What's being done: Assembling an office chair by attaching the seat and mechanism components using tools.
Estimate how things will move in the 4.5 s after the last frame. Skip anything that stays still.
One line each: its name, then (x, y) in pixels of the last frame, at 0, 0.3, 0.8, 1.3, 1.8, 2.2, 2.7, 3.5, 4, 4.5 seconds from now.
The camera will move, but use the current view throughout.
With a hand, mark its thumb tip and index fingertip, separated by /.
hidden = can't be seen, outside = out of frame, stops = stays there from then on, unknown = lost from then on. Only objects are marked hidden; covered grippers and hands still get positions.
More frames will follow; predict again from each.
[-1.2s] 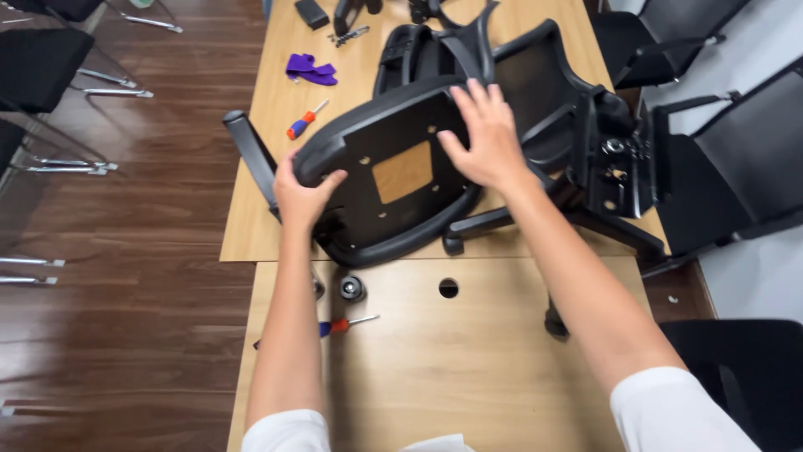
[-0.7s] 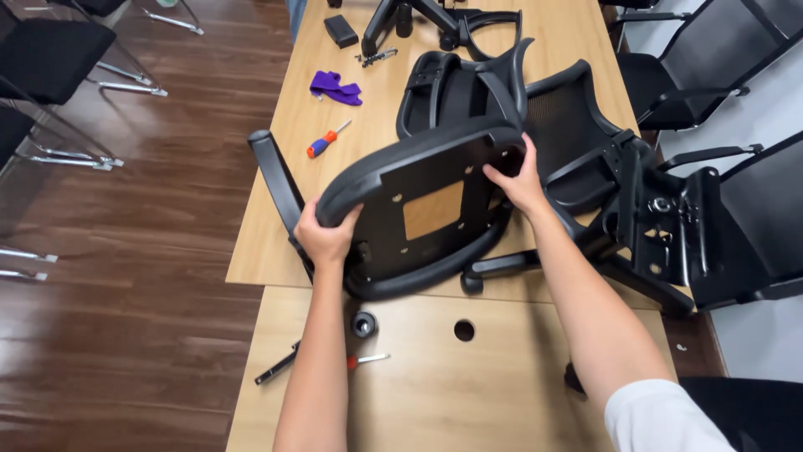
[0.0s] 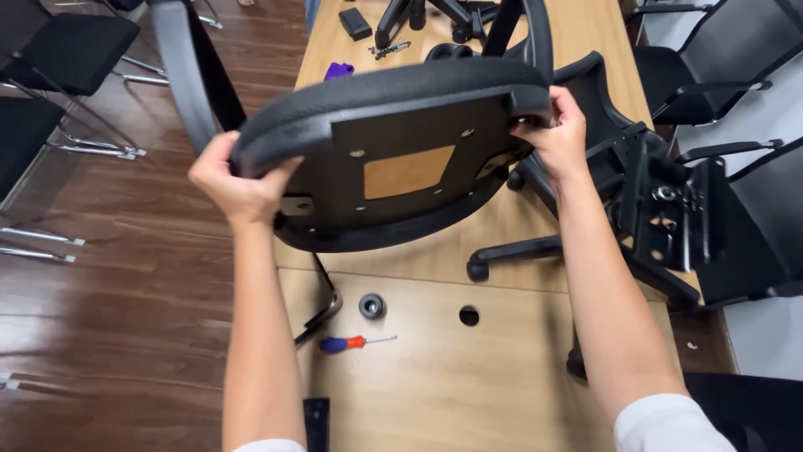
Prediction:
black chair seat with armrests: (399, 163) (376, 210) (410, 366) outside outside (537, 448) (528, 420) (533, 440) (541, 438) (541, 438)
wheeled chair base with seat mechanism: (634, 226) (634, 226) (634, 226) (634, 226) (634, 226) (634, 226) (634, 226) (614, 235) (595, 224) (525, 192)
left hand: (299, 146)/(256, 137) (209, 184)/(164, 171) (214, 408)/(174, 386) outside outside outside/(449, 425) (462, 416)/(438, 390) (450, 437)/(448, 367) (590, 241)/(576, 189) (523, 204)/(500, 157)
right hand: (509, 128)/(529, 95) (533, 178)/(571, 150) (610, 387)/(658, 363) outside outside outside outside/(691, 415) (667, 228)/(687, 208) (626, 222)/(648, 204) (556, 185)/(578, 166)

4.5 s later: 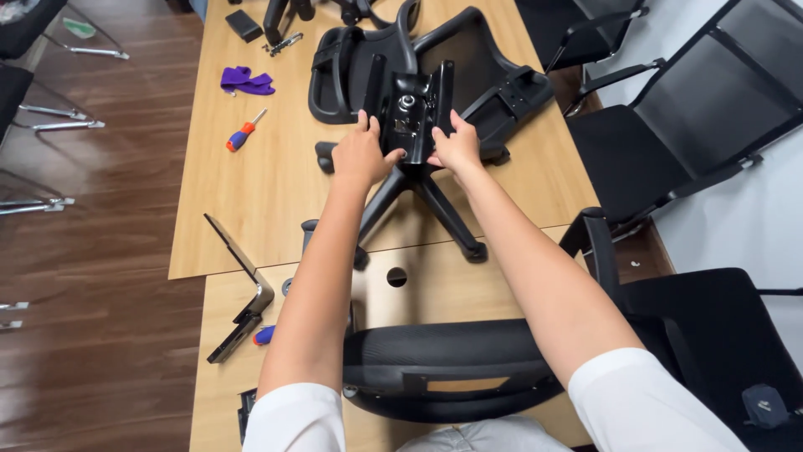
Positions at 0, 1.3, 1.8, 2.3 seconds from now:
black chair seat with armrests: (458, 370) (458, 370) (451, 380) (451, 343)
wheeled chair base with seat mechanism: (408, 144) (410, 201) stops
left hand: (402, 156)/(369, 116) (447, 318)/(427, 272) (411, 379)/(397, 328) (411, 339)/(400, 290)
right hand: (433, 130)/(453, 108) (466, 272)/(468, 249) (489, 369)/(503, 311) (485, 327)/(500, 276)

